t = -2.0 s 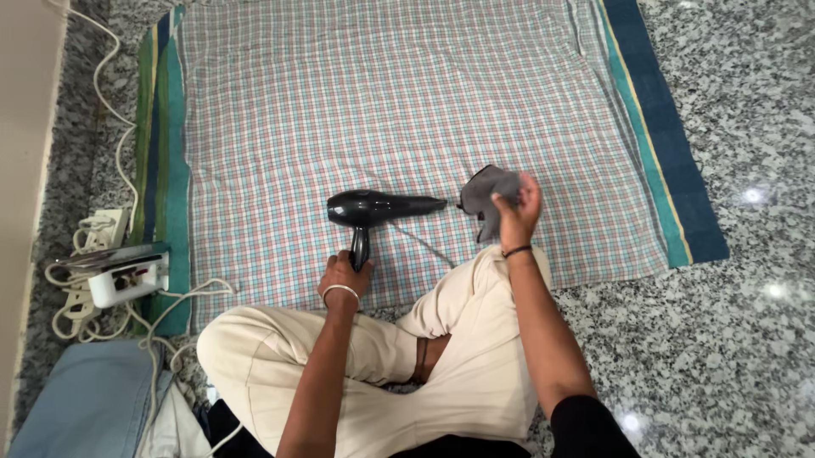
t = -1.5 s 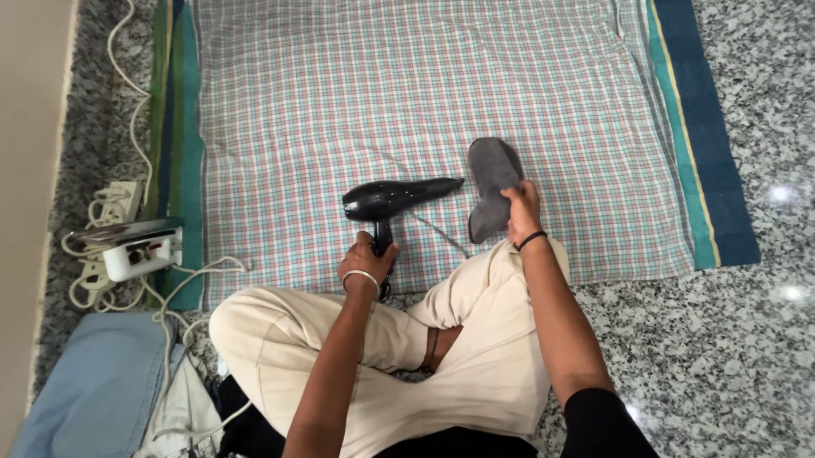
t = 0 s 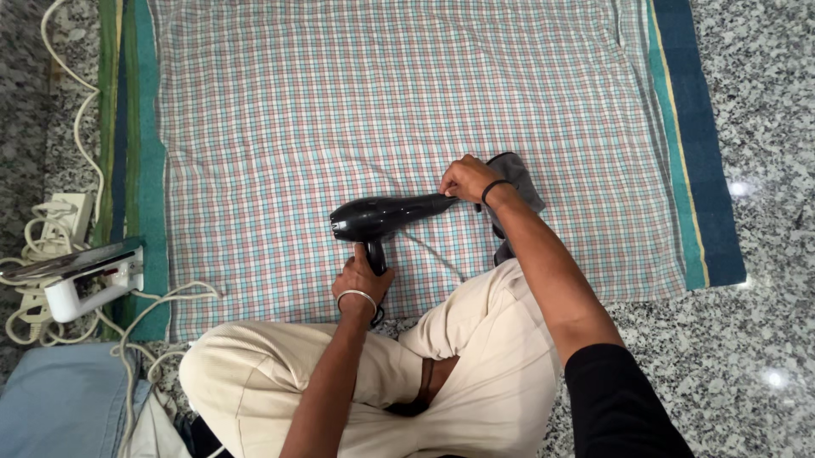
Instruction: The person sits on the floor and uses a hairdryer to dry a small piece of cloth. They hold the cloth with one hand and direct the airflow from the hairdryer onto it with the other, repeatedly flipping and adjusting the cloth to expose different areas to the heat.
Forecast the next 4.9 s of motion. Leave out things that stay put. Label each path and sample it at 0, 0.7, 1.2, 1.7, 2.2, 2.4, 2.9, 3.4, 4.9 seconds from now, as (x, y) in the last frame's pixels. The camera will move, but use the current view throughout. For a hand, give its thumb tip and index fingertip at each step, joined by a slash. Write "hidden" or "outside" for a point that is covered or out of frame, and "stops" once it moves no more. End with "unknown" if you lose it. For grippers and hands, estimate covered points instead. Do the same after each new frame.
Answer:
grey cloth with red lining: (513, 191) (513, 191) (513, 191) (463, 210) (399, 212) (412, 220) (366, 206) (439, 213) (550, 125)
left hand: (394, 273)/(357, 242) (392, 273)/(358, 241) (391, 270)/(357, 240) (394, 272)/(360, 250) (394, 278)/(362, 253) (392, 279)/(361, 250) (395, 279)/(363, 253) (393, 274)/(363, 240) (382, 285)/(371, 270)
right hand: (447, 194)/(442, 191) (446, 196)/(441, 192) (478, 157)/(477, 152) (468, 198)/(476, 196) (344, 226)/(347, 212) (389, 230)/(383, 200) (333, 239)/(333, 200) (405, 205)/(412, 195) (576, 148)/(554, 130)

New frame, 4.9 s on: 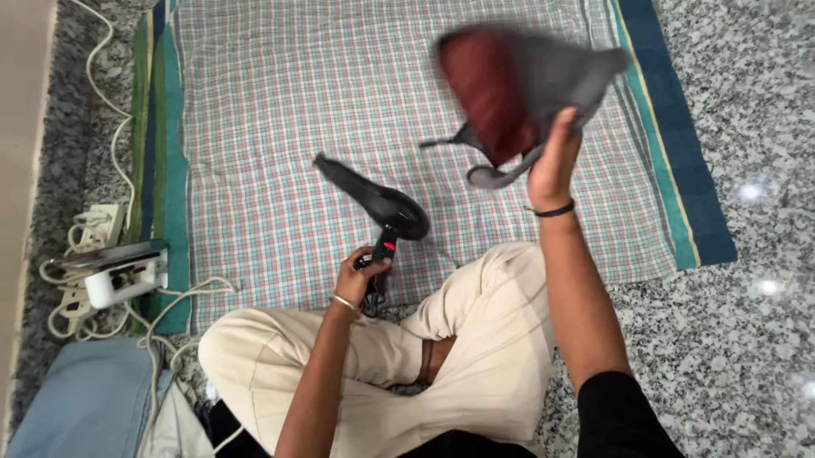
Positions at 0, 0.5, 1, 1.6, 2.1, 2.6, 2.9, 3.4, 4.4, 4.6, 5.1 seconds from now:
black hairdryer: (383, 206) (395, 207) (402, 208) (394, 210) (396, 213) (396, 207) (388, 206) stops
grey cloth with red lining: (522, 92) (549, 159) (383, 190) (390, 196) (378, 198) (369, 188) (426, 231) (423, 219) (473, 224) (452, 235) (460, 229)
left hand: (387, 266)/(378, 254) (403, 268)/(378, 229) (394, 259)/(390, 237) (397, 264)/(385, 231) (397, 270)/(385, 242) (396, 266)/(382, 248) (395, 264)/(379, 243) stops
right hand: (552, 120)/(536, 110) (514, 185)/(528, 158) (376, 207)/(353, 186) (403, 229)/(381, 217) (368, 209)/(347, 189) (360, 205)/(351, 169) (418, 238)/(434, 212) (404, 237)/(408, 205) (470, 211)/(485, 205) (429, 234)/(433, 230) (431, 234)/(436, 225)

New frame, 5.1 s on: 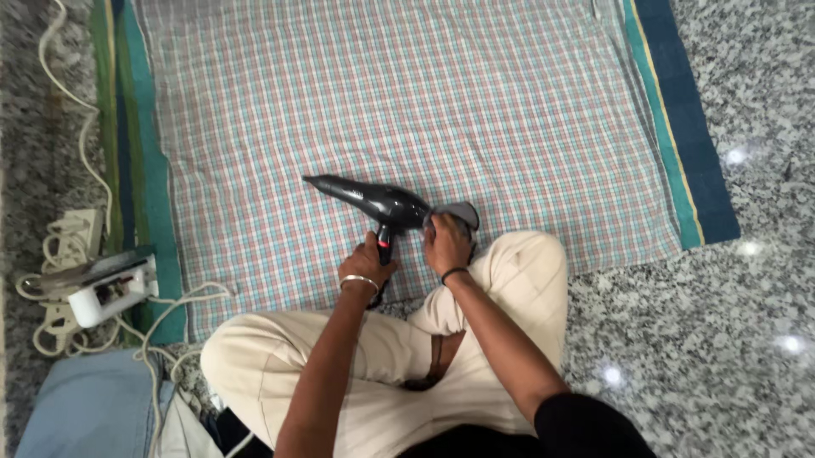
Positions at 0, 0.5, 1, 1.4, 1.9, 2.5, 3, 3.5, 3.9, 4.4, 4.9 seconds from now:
black hairdryer: (379, 202) (380, 207) (377, 206) (376, 209) (375, 207) (386, 208) (401, 203) (401, 207) (398, 202) (400, 208) (406, 208)
grey cloth with red lining: (455, 221) (452, 225) (447, 221) (443, 224) (394, 200) (350, 179) (433, 218) stops
left hand: (399, 270)/(371, 245) (397, 269)/(371, 246) (396, 269)/(372, 247) (394, 271)/(372, 249) (395, 267)/(371, 246) (398, 268)/(373, 243) (396, 255)/(387, 249) (402, 259)/(397, 253) stops
right hand: (427, 234)/(432, 223) (430, 223)/(432, 211) (431, 217)/(435, 209) (429, 221)/(440, 209) (371, 232)/(357, 217) (336, 203)/(316, 200) (349, 195)/(368, 162) (345, 172)/(362, 181) (334, 161)/(361, 180) (339, 173)/(354, 182) (345, 174)/(363, 183)

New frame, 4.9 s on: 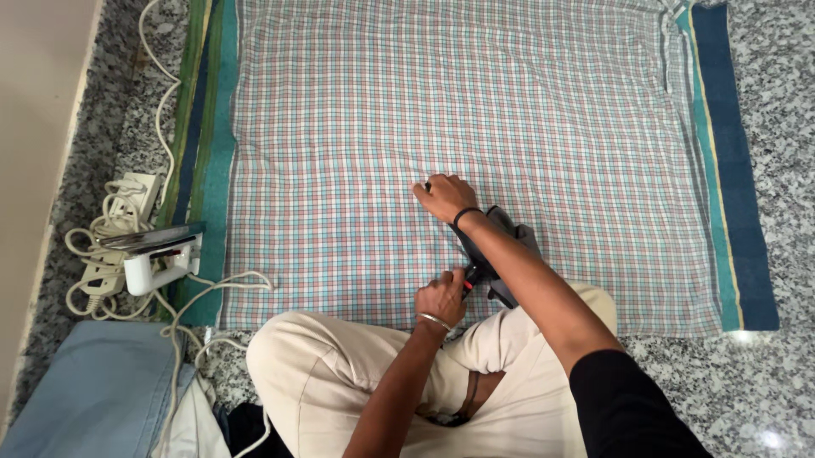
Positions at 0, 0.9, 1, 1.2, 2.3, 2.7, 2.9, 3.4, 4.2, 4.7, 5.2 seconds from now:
black hairdryer: (474, 237) (477, 245) (479, 244) (465, 233) (410, 234) (415, 224) (423, 224) (429, 227) (424, 231) (428, 229) (434, 226)
left hand: (460, 300)/(458, 274) (463, 309)/(459, 280) (465, 311)/(459, 280) (474, 302)/(450, 275) (391, 275)/(422, 259) (399, 267)/(384, 260) (364, 235)/(348, 223) (348, 222)/(360, 227) (341, 228)/(353, 236) (355, 211)/(353, 227) (370, 214)/(370, 224)
right hand: (422, 191)/(436, 203) (428, 208)/(432, 203) (424, 207)/(424, 198) (442, 227)/(453, 195) (431, 296)/(435, 248) (437, 279)/(437, 256) (441, 281)/(442, 258) (439, 282)/(443, 263) (433, 282)/(450, 262) (438, 285)/(449, 264) (445, 282)/(452, 265)

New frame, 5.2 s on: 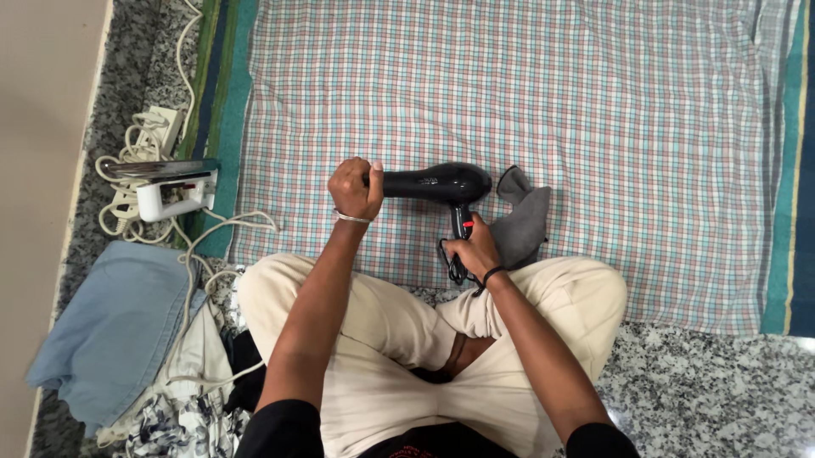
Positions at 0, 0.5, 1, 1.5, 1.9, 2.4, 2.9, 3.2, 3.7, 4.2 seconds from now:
black hairdryer: (441, 183) (439, 178) (451, 176) (444, 189) (453, 203) (456, 177) (456, 197) (452, 176) stops
grey cloth with red lining: (521, 224) (521, 224) (521, 224) (521, 224) (544, 224) (463, 188) (451, 102) (473, 183) (464, 255) (464, 255)
left hand: (371, 164)/(371, 174) (326, 165)/(368, 159) (425, 219)/(412, 216) (453, 254)/(429, 212) (416, 244)/(427, 209) (440, 230)/(436, 207) (440, 225)/(433, 208) (441, 222)/(432, 206) (444, 218)/(432, 197) (437, 211)/(426, 194)
right hand: (448, 242)/(458, 225) (440, 233)/(467, 211) (433, 231)/(467, 211) (488, 231)/(487, 227) (556, 200)/(573, 192) (442, 222)/(443, 196) (431, 138)/(422, 111) (467, 221)/(453, 196) (442, 222)/(446, 187) (446, 257)/(456, 207)

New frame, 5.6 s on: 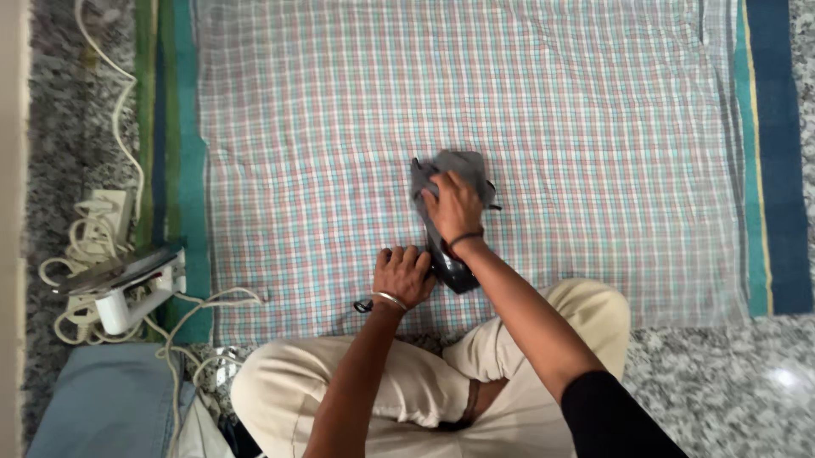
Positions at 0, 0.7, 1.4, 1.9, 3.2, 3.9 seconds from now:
black hairdryer: (446, 248) (441, 234) (438, 250) (440, 249) (442, 228) (434, 224)
grey cloth with red lining: (452, 182) (491, 242) (456, 187) (497, 285) (431, 215) (567, 199)
right hand: (421, 181)/(432, 170) (467, 257)/(471, 235) (400, 198)/(412, 155) (508, 284)/(521, 258) (380, 238)/(392, 208) (590, 214)/(598, 200)

